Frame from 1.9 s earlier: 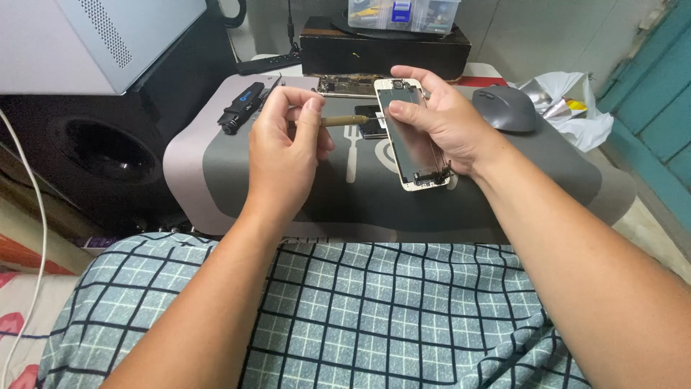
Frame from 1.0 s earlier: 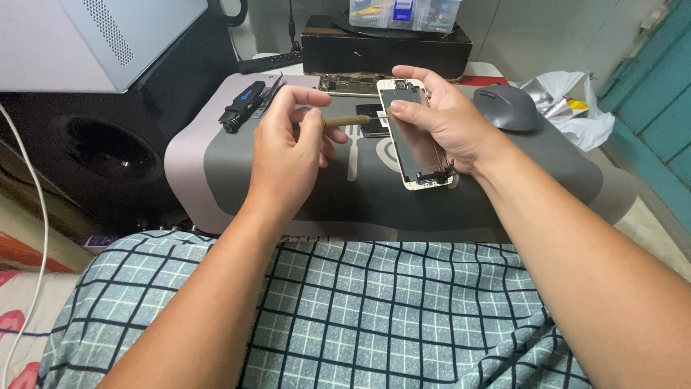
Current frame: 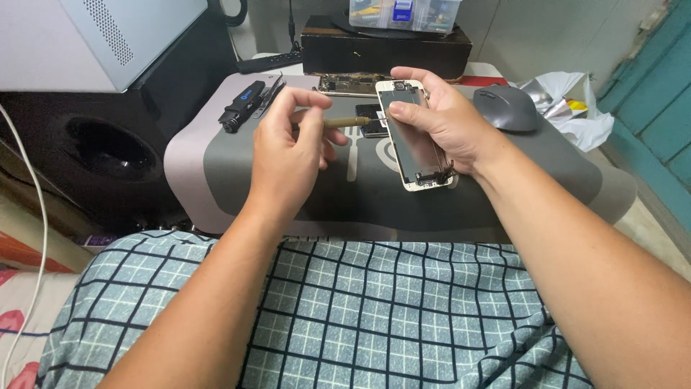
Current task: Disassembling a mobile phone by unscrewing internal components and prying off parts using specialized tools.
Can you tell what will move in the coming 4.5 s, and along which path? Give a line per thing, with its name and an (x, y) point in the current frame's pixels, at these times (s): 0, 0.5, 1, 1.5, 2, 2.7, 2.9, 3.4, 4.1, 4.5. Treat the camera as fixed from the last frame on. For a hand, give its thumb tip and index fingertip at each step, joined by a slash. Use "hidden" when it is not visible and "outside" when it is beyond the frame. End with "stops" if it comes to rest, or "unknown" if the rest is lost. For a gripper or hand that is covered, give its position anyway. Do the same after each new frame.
white-framed phone screen assembly: (413, 135) (414, 136) (412, 132) (415, 125) (413, 129) (408, 143) stops
gold precision screwdriver: (336, 123) (336, 124) (336, 122) (256, 110) (257, 121) (320, 112) (328, 115) stops
left hand: (316, 112)/(329, 106) (320, 115)/(328, 104) (316, 112)/(327, 102) (228, 102)/(233, 85) (225, 109)/(238, 89) (295, 98)/(312, 91) (308, 100)/(324, 95) (309, 102)/(323, 96) stops
right hand: (395, 109)/(391, 72) (394, 111)/(390, 73) (402, 108)/(397, 59) (417, 96)/(406, 81) (402, 101)/(394, 90) (378, 119)/(378, 110) (375, 123)/(377, 113) (378, 127)/(380, 117) stops

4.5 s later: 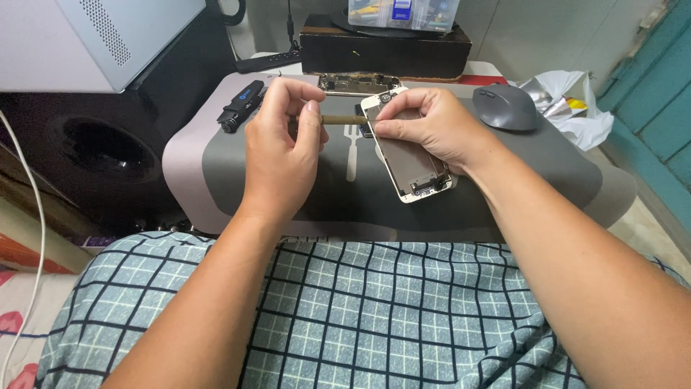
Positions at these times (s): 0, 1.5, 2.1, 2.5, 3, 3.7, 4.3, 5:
white-framed phone screen assembly: (406, 147) (405, 147) (416, 117) (424, 108) (410, 111) stops
gold precision screwdriver: (328, 120) (325, 120) (309, 106) (309, 107) (323, 113) (331, 118) (332, 120) (337, 123)
left hand: (311, 104)/(325, 98) (306, 103)/(320, 97) (288, 95)/(297, 89) (287, 96)/(296, 89) (298, 98)/(313, 95) (307, 103)/(319, 100) (309, 103)/(323, 100) (320, 114)/(329, 102)
right hand: (375, 131)/(380, 119) (377, 130)/(380, 119) (411, 100)/(417, 35) (421, 99)/(426, 56) (407, 94)/(400, 77) stops

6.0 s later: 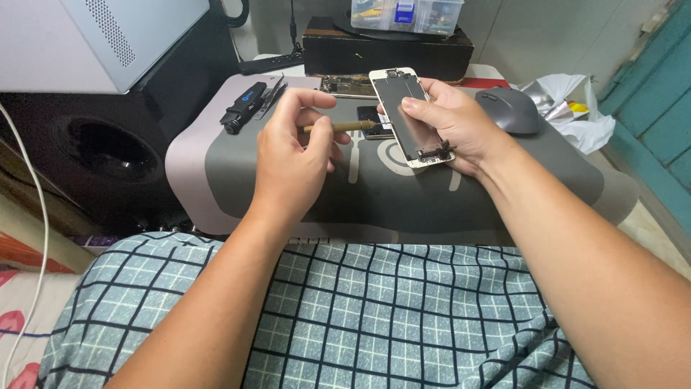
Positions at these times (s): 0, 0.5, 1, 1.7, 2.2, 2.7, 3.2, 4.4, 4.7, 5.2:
white-framed phone screen assembly: (410, 118) (411, 118) (411, 116) (411, 117) (411, 116) (411, 118) (411, 119) (385, 113) (384, 90) (405, 85)
gold precision screwdriver: (341, 126) (342, 126) (343, 126) (342, 128) (343, 127) (345, 128) (342, 128) (315, 197) (368, 201) hidden
left hand: (322, 117)/(333, 104) (323, 120)/(335, 104) (315, 109)/(335, 106) (318, 116)/(334, 107) (322, 109)/(336, 108) (323, 116)/(335, 99) (316, 121)/(332, 103) (325, 108)/(330, 127) (380, 105)/(385, 121) (280, 128)/(287, 121)
right hand: (406, 101)/(404, 85) (405, 101)/(405, 85) (406, 98)/(404, 82) (405, 101)/(405, 82) (406, 99)/(405, 82) (406, 101)/(404, 83) (404, 102)/(402, 83) (489, 38)/(383, 78) (415, 89)/(387, 83) (421, 90)/(414, 80)

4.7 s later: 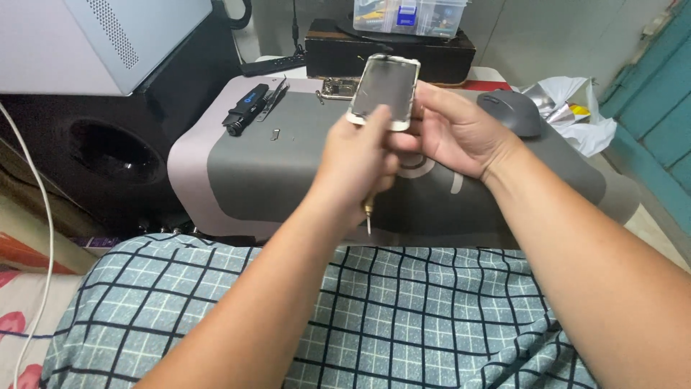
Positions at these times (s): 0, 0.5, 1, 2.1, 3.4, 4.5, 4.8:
white-framed phone screen assembly: (385, 92) (406, 87) (403, 86) (408, 79) (408, 72) (418, 63) (419, 64)
gold precision screwdriver: (368, 203) hidden hidden (342, 186) (349, 190) (335, 180) (329, 115)
small metal bracket: (275, 134) hidden hidden (396, 121) hidden (392, 110) (394, 112)
left hand: (381, 107)/(386, 123) (281, 130)/(288, 123) (269, 127)/(266, 124) (382, 120)/(384, 122) (376, 124)/(383, 125) (358, 92)/(361, 92) (291, 4)/outside
right hand: (416, 91)/(388, 85) (421, 92)/(415, 82) (410, 114)/(402, 75) (411, 119)/(405, 73) (395, 125)/(410, 76) (401, 115)/(414, 85) (407, 119)/(405, 85)

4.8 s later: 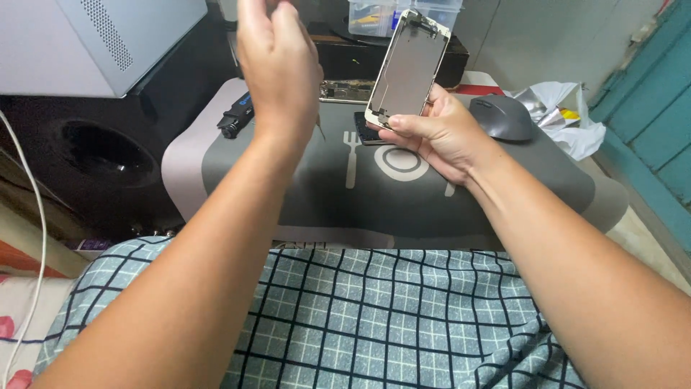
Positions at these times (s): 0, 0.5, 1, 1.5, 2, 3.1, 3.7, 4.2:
gold precision screwdriver: (320, 121) (338, 97) (215, 86) (240, 99) (245, 100) (257, 108) (255, 105) (266, 108)
left hand: (283, 14)/outside (348, 103)/(350, 121) (228, 88)/(222, 79) (250, 103)/(241, 92) (261, 99)/(248, 91) (271, 105)/(254, 100) (268, 100)/(253, 95) (281, 108)/(264, 100)

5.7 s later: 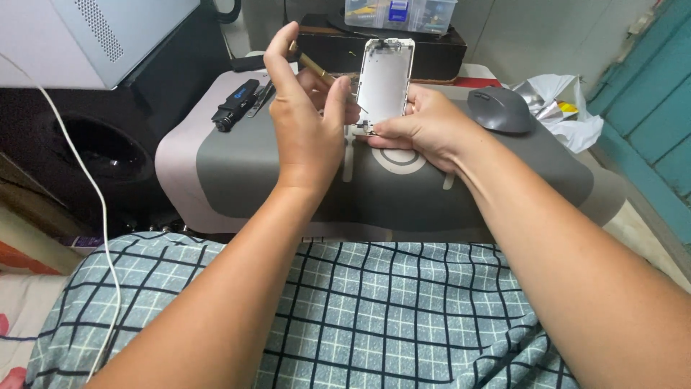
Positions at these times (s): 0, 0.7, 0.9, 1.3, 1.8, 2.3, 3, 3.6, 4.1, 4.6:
gold precision screwdriver: (327, 79) (331, 90) (331, 90) (332, 92) (342, 94) (347, 101) (345, 104) (347, 107) (343, 104) hidden
left hand: (340, 85)/(290, 27) (346, 100)/(306, 45) (347, 100)/(309, 44) (347, 100)/(310, 45) (353, 108)/(326, 52) (355, 95)/(359, 70) (356, 105)/(369, 77) (352, 108)/(376, 76) (348, 109)/(365, 69) (323, 88)/(328, 54)

